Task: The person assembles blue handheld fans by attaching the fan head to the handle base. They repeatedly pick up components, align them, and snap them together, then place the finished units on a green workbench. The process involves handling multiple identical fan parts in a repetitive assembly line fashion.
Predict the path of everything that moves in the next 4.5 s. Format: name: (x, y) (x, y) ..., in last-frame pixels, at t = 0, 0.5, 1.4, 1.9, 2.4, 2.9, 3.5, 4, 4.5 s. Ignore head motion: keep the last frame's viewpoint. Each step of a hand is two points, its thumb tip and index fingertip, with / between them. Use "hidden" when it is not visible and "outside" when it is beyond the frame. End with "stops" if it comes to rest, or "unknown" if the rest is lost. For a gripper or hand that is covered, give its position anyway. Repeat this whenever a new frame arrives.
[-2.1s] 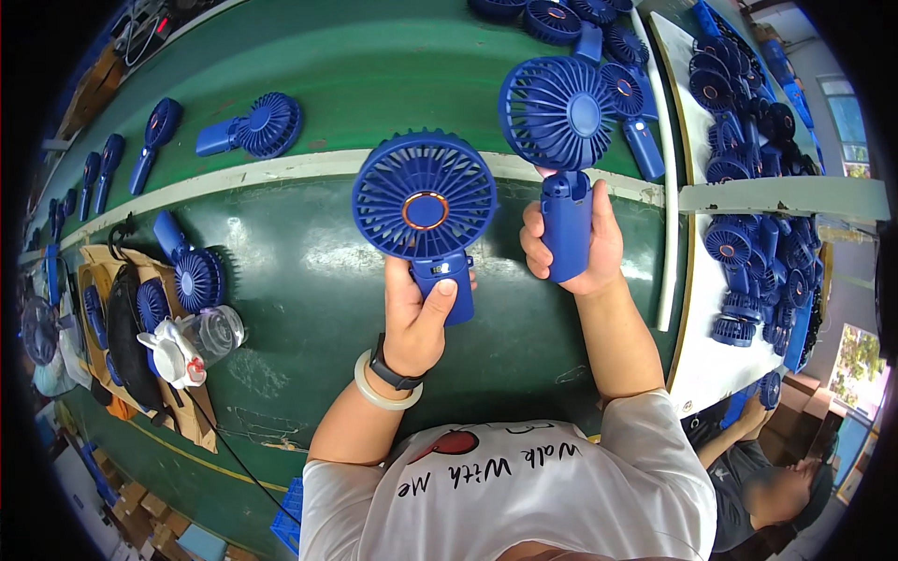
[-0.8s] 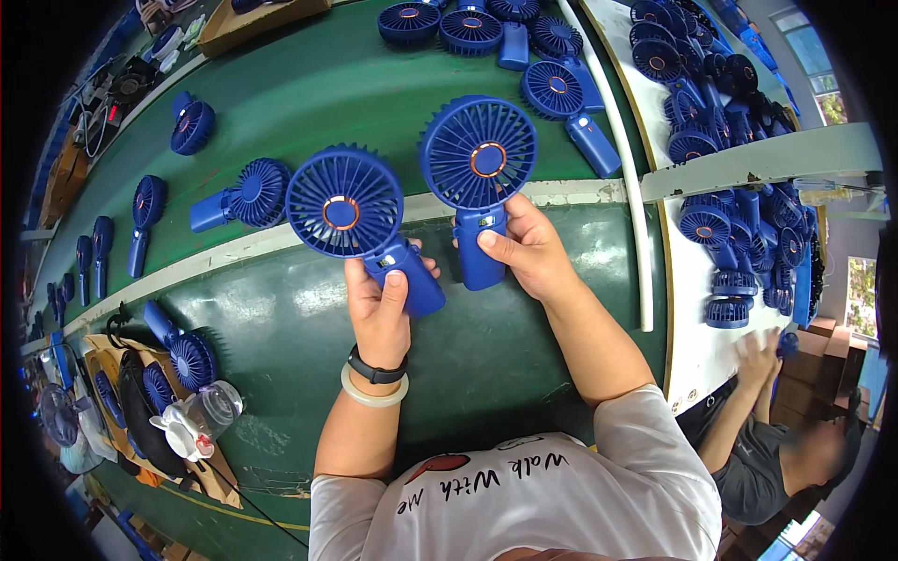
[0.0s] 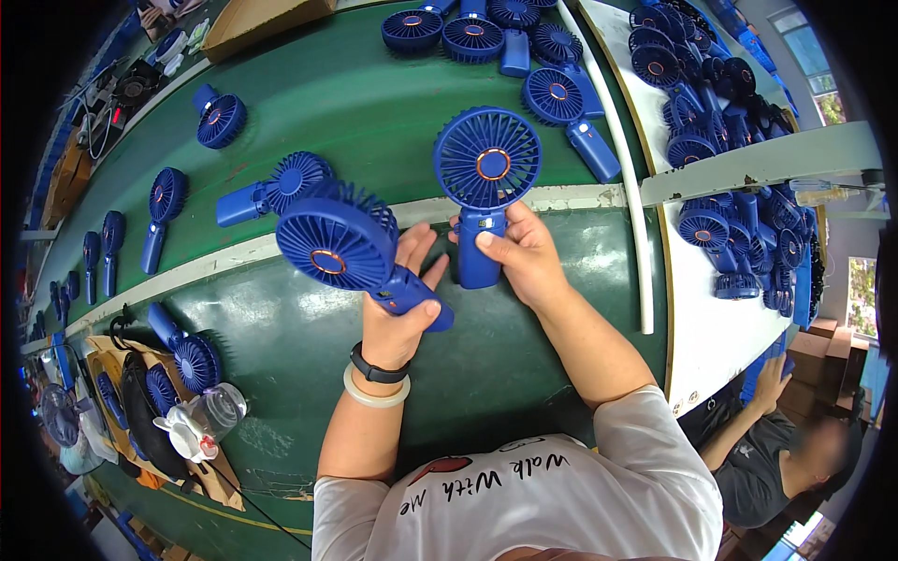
blue handheld fan: (351, 257) (365, 261) (345, 269) (361, 271) (629, 282) (710, 305) (732, 307) (732, 307) hidden
blue handheld fan: (485, 185) (403, 206) (387, 216) (399, 222) (584, 263) (721, 286) (737, 285) (737, 285) hidden
blue handheld fan: (565, 114) (559, 107) (483, 180) (480, 184) (666, 308) (705, 332) (728, 333) (728, 333) hidden
blue handheld fan: (283, 188) (283, 188) (283, 188) (283, 188) (283, 188) (410, 159) (435, 201) (405, 173) (380, 199)
blue handheld fan: (473, 35) (473, 35) (473, 35) (473, 35) (473, 35) (473, 35) (473, 35) (473, 33) (457, 149)
left hand: (441, 299)/(408, 231) (438, 329)/(422, 243) (408, 339)/(414, 238) (443, 327)/(419, 236) (434, 231)/(429, 169) (366, 210)/(432, 180) (468, 262)/(466, 223) (413, 247)/(446, 205) (446, 247)/(421, 204)
right hand: (475, 237)/(470, 197) (559, 147)/(566, 125) (484, 235)/(475, 198) (475, 240)/(469, 197) (678, 339)/(601, 280) (701, 355)/(730, 317) (645, 345)/(646, 340) (466, 54)/(478, 15) (446, 159)/(443, 100)

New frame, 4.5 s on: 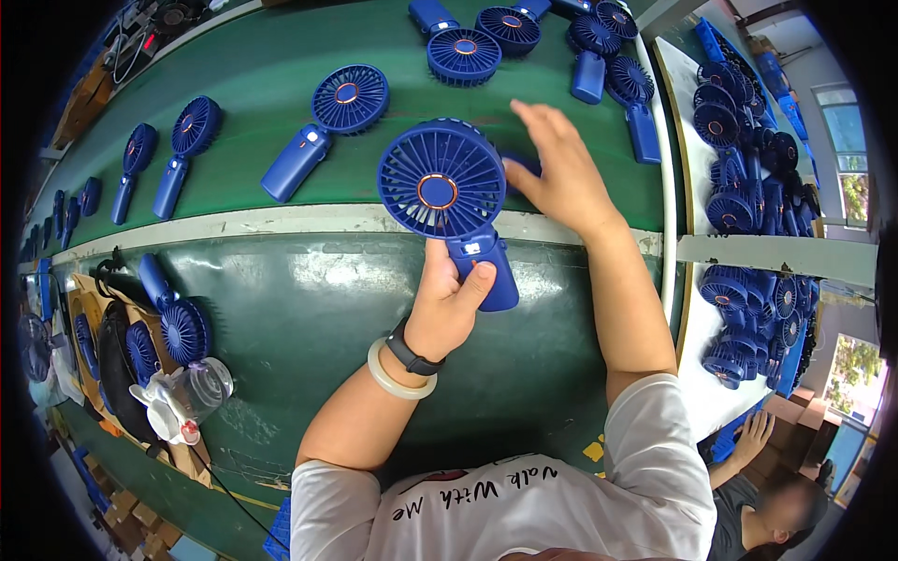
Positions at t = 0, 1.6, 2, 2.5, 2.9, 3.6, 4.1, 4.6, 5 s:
blue handheld fan: (449, 205) (402, 220) (407, 222) (404, 215) (350, 247) (360, 230) (361, 218) (377, 208) (380, 204)
blue handheld fan: (519, 163) (564, 179) (562, 179) (473, 168) (365, 167) (390, 159) (405, 156) (436, 164) (442, 162)
blue handheld fan: (334, 119) (334, 119) (334, 119) (334, 119) (436, 94) (557, 173) (559, 183) (571, 174) (602, 180)
left hand: (495, 267)/(472, 212) (492, 283)/(471, 230) (495, 293)/(469, 205) (488, 293)/(466, 211) (459, 280)/(404, 217) (460, 278)/(408, 213) (464, 288)/(418, 208) (457, 296)/(444, 206) (459, 296)/(450, 205)
right hand: (504, 169)/(518, 107) (540, 230)/(542, 186) (537, 230)/(538, 187) (515, 227)/(500, 192) (391, 177)/(394, 141) (604, 215)/(526, 197) (541, 238)/(532, 198) (548, 228)/(548, 185) (592, 239)/(558, 184)

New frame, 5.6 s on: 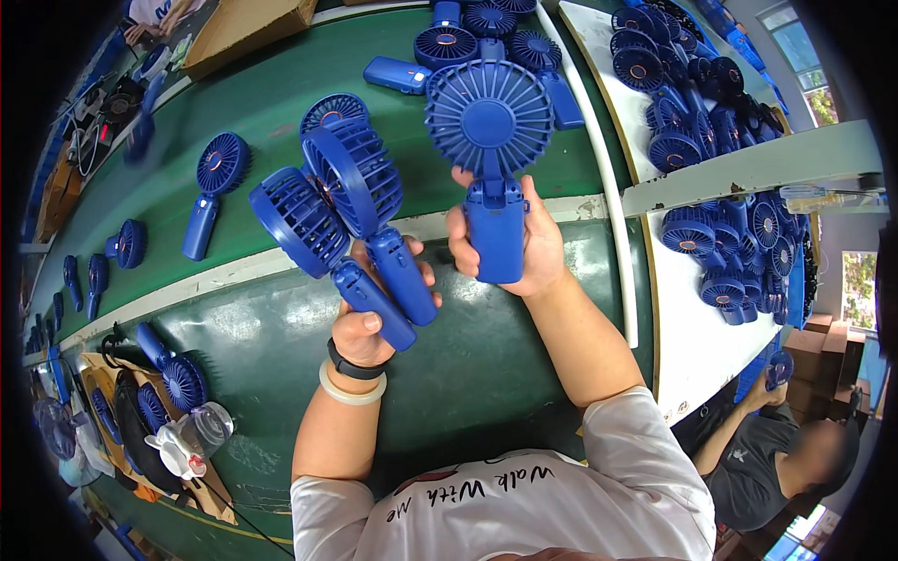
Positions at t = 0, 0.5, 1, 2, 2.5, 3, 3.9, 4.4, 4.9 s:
blue handheld fan: (317, 244) (385, 214) (475, 156) (688, 330) (697, 313) (697, 313) (697, 313) hidden hidden
blue handheld fan: (365, 201) (382, 156) (424, 173) (705, 307) (708, 289) (708, 289) (708, 289) hidden hidden
blue handheld fan: (491, 151) (447, 276) (526, 182) (687, 365) (693, 345) (693, 345) (693, 345) hidden hidden
blue handheld fan: (331, 118) (331, 118) (331, 118) (466, 218) (422, 239) (361, 226) (349, 227) (354, 222) (343, 226)
blue handheld fan: (418, 81) (418, 81) (418, 81) (418, 81) (418, 81) (494, 99) (474, 155) (453, 199) (469, 189)
left hand: (376, 323)/(379, 220) (464, 321)/(442, 256) (462, 317)/(403, 253) (421, 289)/(471, 250) (459, 284)/(434, 236) (416, 262)/(398, 217) (404, 260)/(386, 216) (398, 258)/(384, 221) (383, 266)/(373, 223)
right hand: (543, 175)/(454, 178) (420, 331)/(412, 220) (567, 216)/(453, 184) (683, 390)/(704, 339) (739, 371)/(761, 349) (474, 110)/(473, 83) (565, 203)/(504, 181) (508, 227)/(455, 216) (478, 236)/(469, 200)

